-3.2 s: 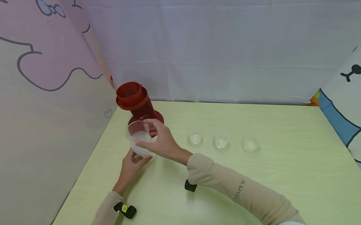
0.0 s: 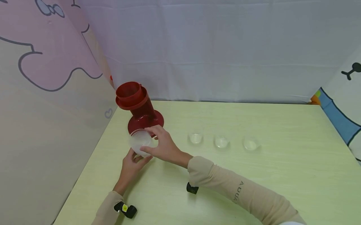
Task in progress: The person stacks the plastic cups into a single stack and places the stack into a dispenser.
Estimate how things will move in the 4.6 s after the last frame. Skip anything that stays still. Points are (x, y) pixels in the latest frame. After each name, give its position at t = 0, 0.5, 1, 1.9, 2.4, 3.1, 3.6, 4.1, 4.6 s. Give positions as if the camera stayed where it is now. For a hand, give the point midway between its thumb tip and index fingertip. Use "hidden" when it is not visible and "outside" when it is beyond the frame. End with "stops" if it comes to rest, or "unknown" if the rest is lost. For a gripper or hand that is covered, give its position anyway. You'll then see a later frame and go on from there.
right hand: (141, 139) (141, 139) (143, 140) (153, 143) (159, 144) (165, 148) (171, 150) (176, 150) (181, 151)

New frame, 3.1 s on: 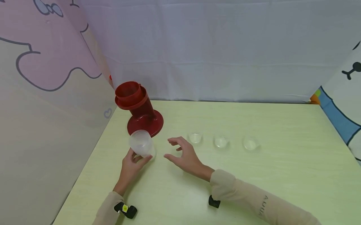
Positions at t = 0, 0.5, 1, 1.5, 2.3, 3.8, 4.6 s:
right hand: (165, 148) (171, 150) (175, 149) (181, 151) (188, 150) (195, 136) (193, 128)

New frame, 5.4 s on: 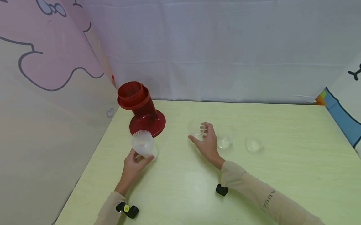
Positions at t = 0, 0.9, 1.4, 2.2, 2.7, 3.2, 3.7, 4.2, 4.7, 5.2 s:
clear plastic cup: (197, 131) (196, 130) (195, 129) (192, 129) (190, 128) (188, 128) (186, 127) (183, 127) (181, 128) (179, 129)
right hand: (194, 130) (193, 128) (192, 127) (189, 128) (188, 126) (187, 126) (184, 126) (182, 126) (180, 127) (178, 128)

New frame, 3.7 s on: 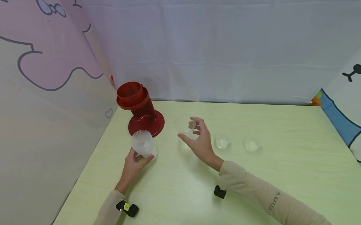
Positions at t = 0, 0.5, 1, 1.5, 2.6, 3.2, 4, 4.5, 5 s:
clear plastic cup: (185, 127) (183, 127) (180, 128) (178, 128) (174, 127) (171, 126) (169, 126) (168, 126) (166, 125)
right hand: (184, 126) (182, 126) (179, 127) (177, 128) (173, 126) (170, 125) (168, 126) (167, 125) (165, 125)

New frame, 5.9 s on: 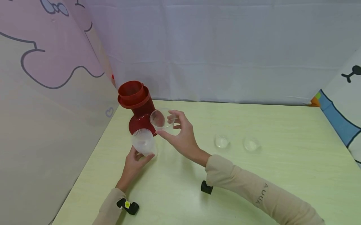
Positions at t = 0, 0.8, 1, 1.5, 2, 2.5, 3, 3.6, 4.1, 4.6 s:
clear plastic cup: (162, 122) (158, 121) (156, 120) (152, 120) (148, 121) (144, 124) (141, 126) (140, 129) (141, 135) (142, 136)
right hand: (162, 122) (158, 119) (156, 119) (151, 119) (147, 120) (143, 122) (139, 124) (137, 125) (139, 132) (140, 134)

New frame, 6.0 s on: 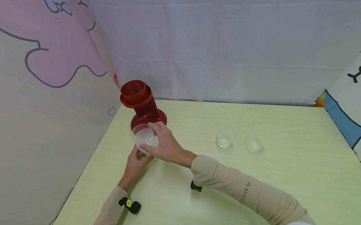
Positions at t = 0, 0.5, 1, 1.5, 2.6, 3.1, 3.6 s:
right hand: (142, 136) (143, 137) (143, 138) (144, 140) (156, 139) (169, 141) (183, 144)

